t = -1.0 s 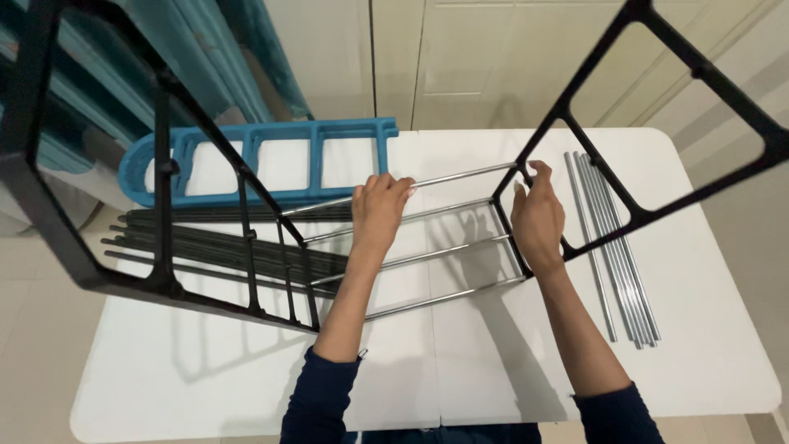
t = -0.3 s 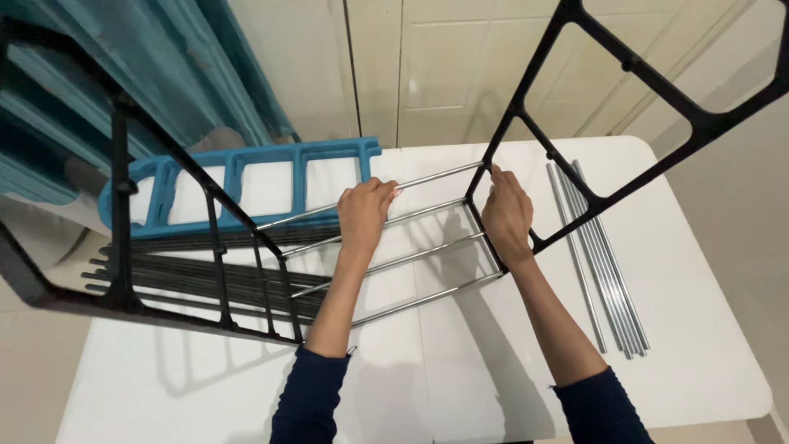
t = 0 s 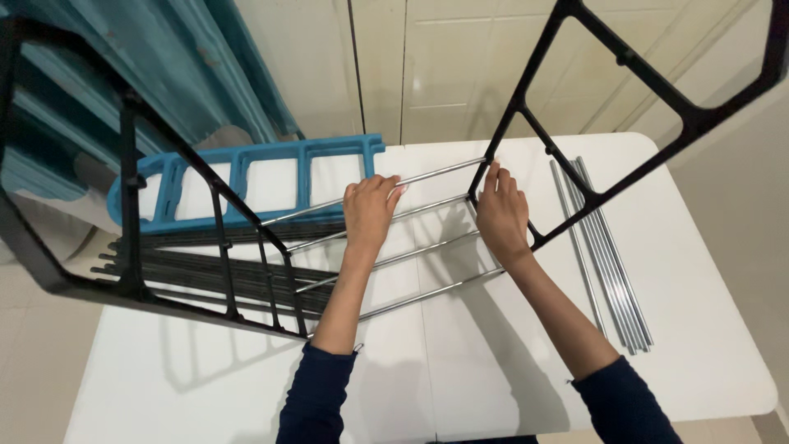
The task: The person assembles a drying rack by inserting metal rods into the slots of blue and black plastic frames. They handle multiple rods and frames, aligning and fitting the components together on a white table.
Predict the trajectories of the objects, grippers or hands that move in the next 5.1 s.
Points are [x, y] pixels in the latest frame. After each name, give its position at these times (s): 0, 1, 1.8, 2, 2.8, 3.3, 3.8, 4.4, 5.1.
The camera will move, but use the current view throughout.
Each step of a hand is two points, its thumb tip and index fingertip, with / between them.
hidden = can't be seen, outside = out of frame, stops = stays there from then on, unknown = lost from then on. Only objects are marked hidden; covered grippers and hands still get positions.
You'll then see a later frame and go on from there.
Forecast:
silver metal rod: [577, 252] [577, 252] [577, 252] [586, 239] [630, 195] [700, 281] [522, 251] [428, 241] [396, 248]
black plastic side frame: [552, 150] [544, 132] [544, 132] [544, 132] [544, 132] [544, 132] [544, 132] [544, 132] [561, 135]
left hand: [405, 190]/[397, 180] [502, 256]/[509, 230] [596, 299]/[595, 280] [596, 302]/[595, 282] [617, 279]/[620, 271] [556, 277]/[568, 269] [468, 256]/[477, 242] [459, 225]/[462, 194] [462, 216]/[471, 201]
right hand: [487, 198]/[496, 162] [525, 264]/[529, 237] [611, 316]/[622, 302] [598, 309]/[617, 294] [599, 297]/[617, 278] [691, 281]/[686, 252] [567, 249]/[548, 248] [477, 197]/[476, 197] [542, 217]/[537, 189]

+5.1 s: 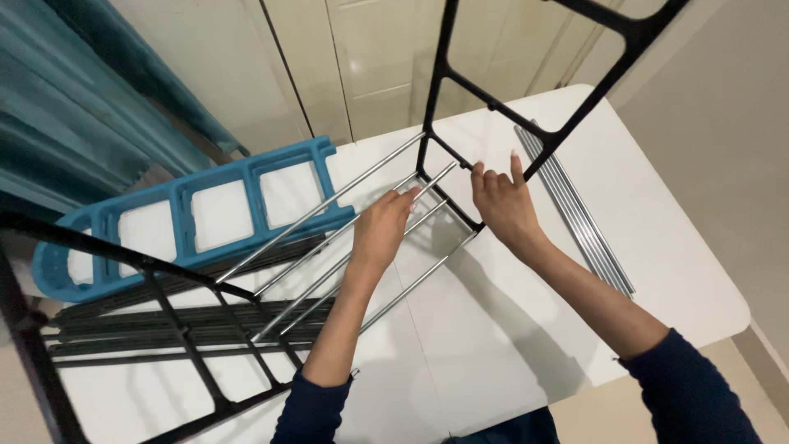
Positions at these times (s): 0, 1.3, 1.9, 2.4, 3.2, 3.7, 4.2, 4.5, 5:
silver metal rod: [354, 252] [358, 246] [359, 243] [356, 240] [359, 247] [363, 249] [409, 264] [411, 256] [405, 259]
black plastic side frame: [493, 105] [498, 99] [493, 98] [494, 104] [489, 110] [513, 126] [586, 178] stops
left hand: [411, 206]/[417, 189] [419, 199]/[429, 183] [421, 195]/[429, 178] [422, 193]/[430, 181] [424, 197]/[428, 191] [434, 207]/[442, 201] [484, 244]/[483, 242] [407, 259]/[415, 252] [327, 291]/[328, 273]
right hand: [493, 191]/[482, 163] [493, 189]/[482, 162] [479, 178]/[476, 152] [474, 176]/[470, 160] [469, 192]/[474, 159] [484, 208]/[491, 175] [491, 244]/[491, 225] [465, 244]/[465, 239] [345, 283]/[342, 275]

